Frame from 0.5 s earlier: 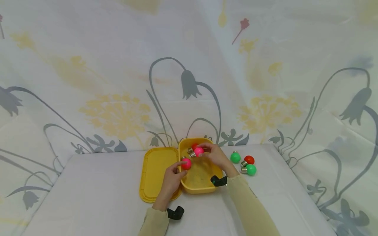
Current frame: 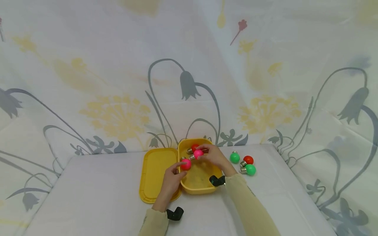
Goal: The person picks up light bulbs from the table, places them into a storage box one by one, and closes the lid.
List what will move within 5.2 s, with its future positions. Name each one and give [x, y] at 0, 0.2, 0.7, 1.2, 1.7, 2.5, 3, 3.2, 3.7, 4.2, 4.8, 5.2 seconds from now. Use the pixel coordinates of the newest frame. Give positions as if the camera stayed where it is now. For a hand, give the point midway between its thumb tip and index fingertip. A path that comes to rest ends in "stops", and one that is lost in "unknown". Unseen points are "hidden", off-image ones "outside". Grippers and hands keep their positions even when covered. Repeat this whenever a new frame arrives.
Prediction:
right hand: [199, 154] [199, 153] [198, 151] [196, 153] [196, 155] [196, 155] [196, 152] [197, 149] [200, 146] [208, 144] [218, 145] [224, 148]

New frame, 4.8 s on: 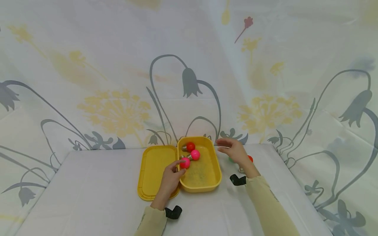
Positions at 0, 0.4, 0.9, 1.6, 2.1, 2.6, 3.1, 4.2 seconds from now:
right hand: [218, 144] [224, 147] [235, 151] [248, 159] [251, 165] [249, 169] stops

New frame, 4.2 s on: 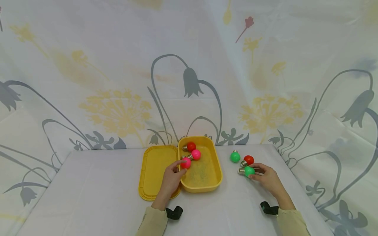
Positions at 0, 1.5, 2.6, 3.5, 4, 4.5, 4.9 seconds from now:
green light bulb: [248, 172] [246, 169] [239, 161] [224, 156] [215, 154] [208, 151] [204, 149]
right hand: [249, 171] [247, 168] [242, 159] [226, 154] [218, 152] [211, 150] [206, 148]

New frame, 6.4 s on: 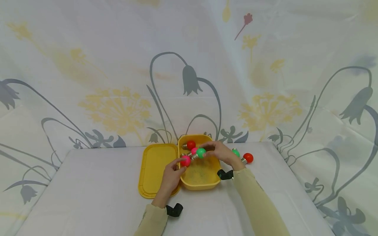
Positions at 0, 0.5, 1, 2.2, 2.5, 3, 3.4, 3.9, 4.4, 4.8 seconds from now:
green light bulb: [200, 153] [200, 156] [200, 158] [199, 161] [199, 162] [198, 163] [198, 163] [198, 162] [202, 166] [202, 166]
right hand: [202, 151] [202, 154] [202, 156] [202, 159] stops

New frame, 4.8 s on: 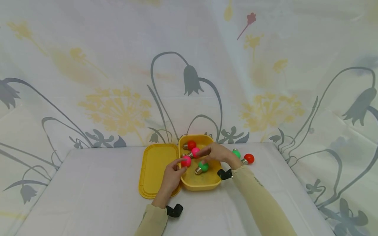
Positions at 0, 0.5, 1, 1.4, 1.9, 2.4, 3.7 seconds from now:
right hand: [200, 159] [204, 154] [215, 149] [229, 148] [245, 150] [250, 153] [249, 158]

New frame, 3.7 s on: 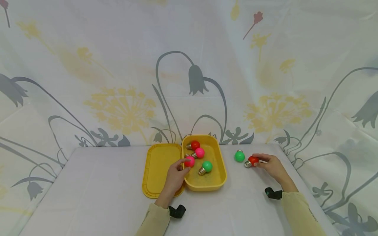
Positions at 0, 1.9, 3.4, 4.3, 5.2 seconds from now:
red light bulb: [252, 161] [251, 163] [245, 162] [241, 164] [233, 158]
right hand: [254, 159] [254, 161] [247, 160] [243, 162] [234, 157]

